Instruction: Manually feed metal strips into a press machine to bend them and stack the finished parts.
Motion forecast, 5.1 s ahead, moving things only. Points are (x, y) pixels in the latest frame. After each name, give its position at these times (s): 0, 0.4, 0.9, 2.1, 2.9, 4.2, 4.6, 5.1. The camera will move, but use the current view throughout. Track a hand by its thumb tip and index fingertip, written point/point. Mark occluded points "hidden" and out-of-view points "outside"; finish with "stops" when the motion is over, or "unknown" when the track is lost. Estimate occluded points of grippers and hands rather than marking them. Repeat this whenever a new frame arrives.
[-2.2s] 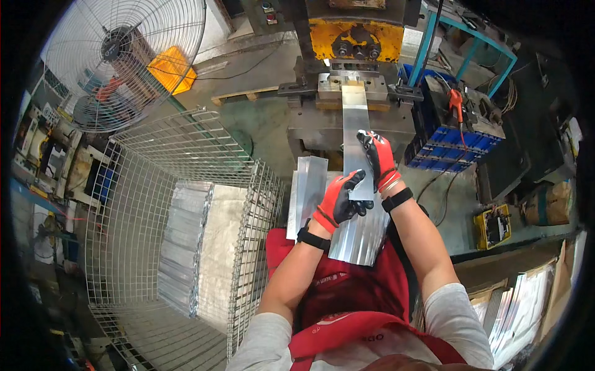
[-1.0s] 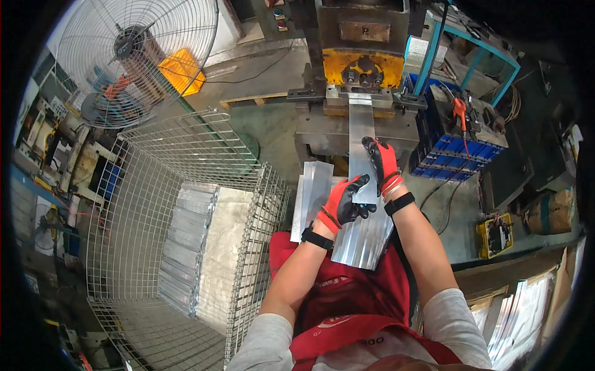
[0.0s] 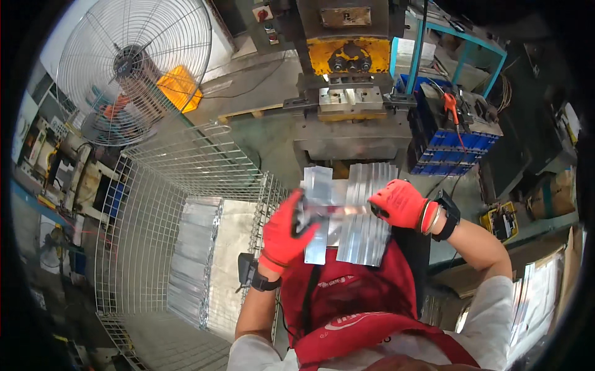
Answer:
flat silver metal strip: (342, 211) (357, 157) (355, 147) (356, 147) (354, 150) (314, 210) stops
left hand: (316, 221)/(306, 204) (352, 203)/(368, 200) (353, 182)/(362, 183) (355, 177)/(365, 180) (367, 201)/(367, 183) (333, 245)/(309, 237) (334, 239)/(318, 236) (356, 235)/(345, 231)
right hand: (378, 212)/(373, 199) (365, 143)/(368, 150) (357, 138)/(361, 147) (360, 138)/(355, 140) (364, 145)/(363, 150) (394, 205)/(383, 204) stops

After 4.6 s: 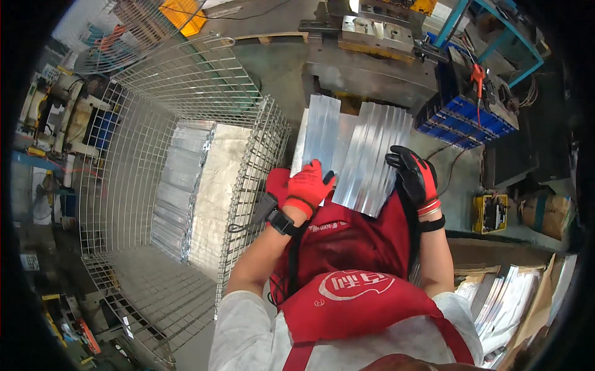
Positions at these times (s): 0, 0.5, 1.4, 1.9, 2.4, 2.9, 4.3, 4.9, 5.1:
flat silver metal strip: hidden (357, 150) (351, 155) (379, 91) (376, 86) (377, 82) (370, 103) (367, 113) (384, 109)
left hand: (333, 178)/(316, 171) (355, 177)/(345, 172) (354, 178)/(361, 182) (371, 143)/(380, 142) (370, 125)/(376, 129) (375, 111)/(382, 122) (358, 153)/(359, 154) (307, 148)/(276, 115) (349, 165)/(361, 159)
right hand: (408, 156)/(396, 151) (406, 158)/(395, 152) (372, 175)/(364, 167) (385, 113)/(384, 107) (387, 106)/(384, 101) (385, 94)/(377, 98) (379, 124)/(379, 112) (388, 147)/(391, 135) (390, 106)/(384, 104)

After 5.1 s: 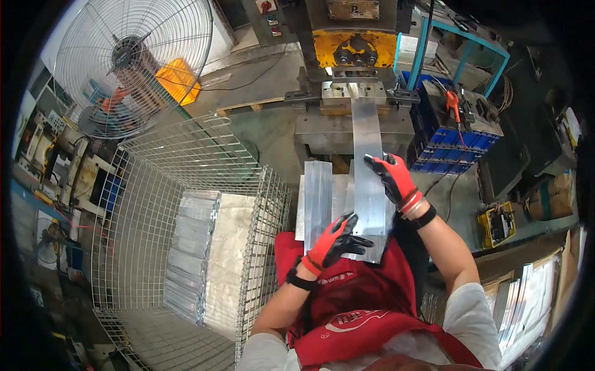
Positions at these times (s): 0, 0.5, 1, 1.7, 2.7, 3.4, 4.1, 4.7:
flat silver metal strip: (369, 165) (359, 141) (361, 144) (358, 142) (360, 142) (361, 140) (359, 141) (378, 207)
left hand: (345, 221)/(356, 214) (357, 181)/(378, 192) (363, 185)/(380, 197) (356, 179)/(364, 189) (359, 174)/(367, 182) (358, 174)/(365, 181) (358, 176)/(364, 182) (357, 266)/(365, 250)
right hand: (373, 162)/(368, 161) (365, 136)/(359, 137) (369, 141)/(362, 144) (360, 142)/(364, 154) (362, 147)/(358, 148) (364, 144)/(360, 148) (367, 144)/(360, 144) (392, 211)/(385, 211)

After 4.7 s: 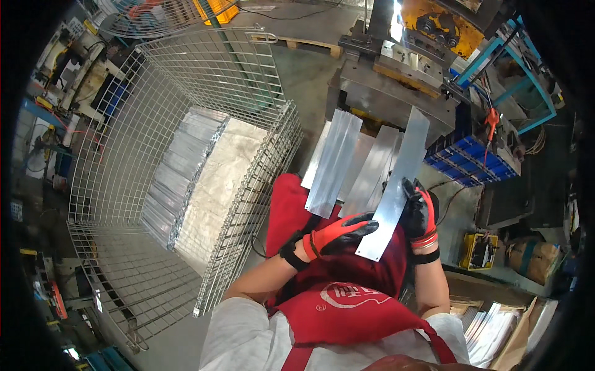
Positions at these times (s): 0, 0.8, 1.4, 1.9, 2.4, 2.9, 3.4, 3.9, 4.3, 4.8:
flat silver metal strip: (400, 183) (366, 162) (351, 154) (362, 142) stops
flat silver metal strip: hidden hidden hidden (371, 171) (371, 171) (370, 165) (388, 137) (400, 113) (400, 109) (402, 113)
left hand: (364, 235)/(376, 222) (359, 216)/(331, 178) (362, 196)/(344, 175) (366, 198)/(359, 188) (370, 195)/(356, 182) (361, 183)/(353, 176) (369, 163)/(394, 178) (391, 153)/(402, 149) (391, 149)/(396, 147) (398, 161)/(397, 145)
right hand: (410, 193)/(402, 190) (389, 184)/(381, 174) (420, 193)/(417, 179) (421, 189)/(412, 178) (417, 189)/(409, 180) (419, 189)/(411, 180) (407, 141)/(402, 135) (413, 102)/(415, 112) (400, 114)/(396, 123) (406, 111)/(401, 115)

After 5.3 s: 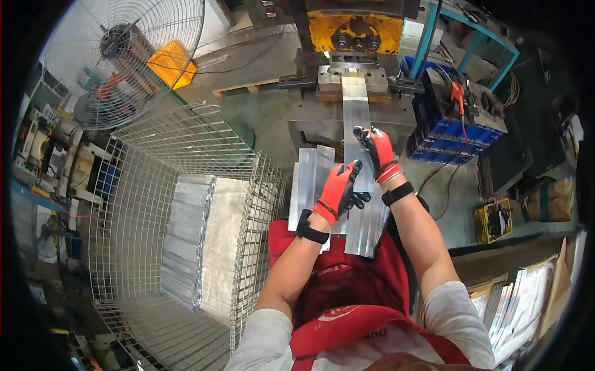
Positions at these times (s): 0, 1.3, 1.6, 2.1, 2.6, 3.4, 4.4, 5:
flat silver metal strip: (357, 130) (357, 131) (356, 135) (356, 130) (385, 204) (355, 134) stops
left hand: (356, 163)/(358, 171) (359, 171)/(363, 178) (355, 168)/(362, 174) (355, 173)/(361, 177) (330, 234)/(331, 220) (349, 172)/(370, 172) (359, 211)/(355, 176) (352, 219)/(351, 182)
right hand: (360, 130)/(356, 132) (364, 160)/(358, 150) (365, 156)/(357, 149) (361, 150)/(354, 147) (380, 221)/(368, 202) (357, 111)/(365, 125) (366, 128)/(356, 121) (358, 127)/(356, 128)

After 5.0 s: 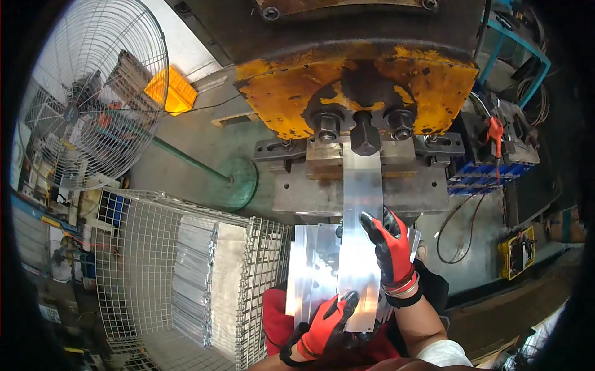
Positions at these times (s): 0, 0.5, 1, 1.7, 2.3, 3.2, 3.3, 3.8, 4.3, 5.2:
flat silver metal strip: (362, 232) (362, 235) (361, 233) (363, 231) (365, 224) (365, 224) (365, 231) (382, 315) (373, 318) (330, 282)
left hand: (351, 324)/(352, 295) (353, 328)/(354, 296) (348, 324)/(352, 296) (363, 312)/(359, 282) (354, 272)/(366, 276) (355, 268)/(370, 272) (354, 273)/(368, 276) (356, 360)/(365, 352) (366, 367)/(358, 334) (355, 320)/(335, 308)
right hand: (368, 222)/(365, 221) (363, 231)/(361, 219) (366, 227)/(363, 219) (383, 235)/(369, 223) (375, 220)/(365, 211) (379, 210)/(368, 210) (381, 213)/(370, 209) (398, 309)/(395, 296) (371, 326)/(367, 300) (426, 314)/(412, 301)

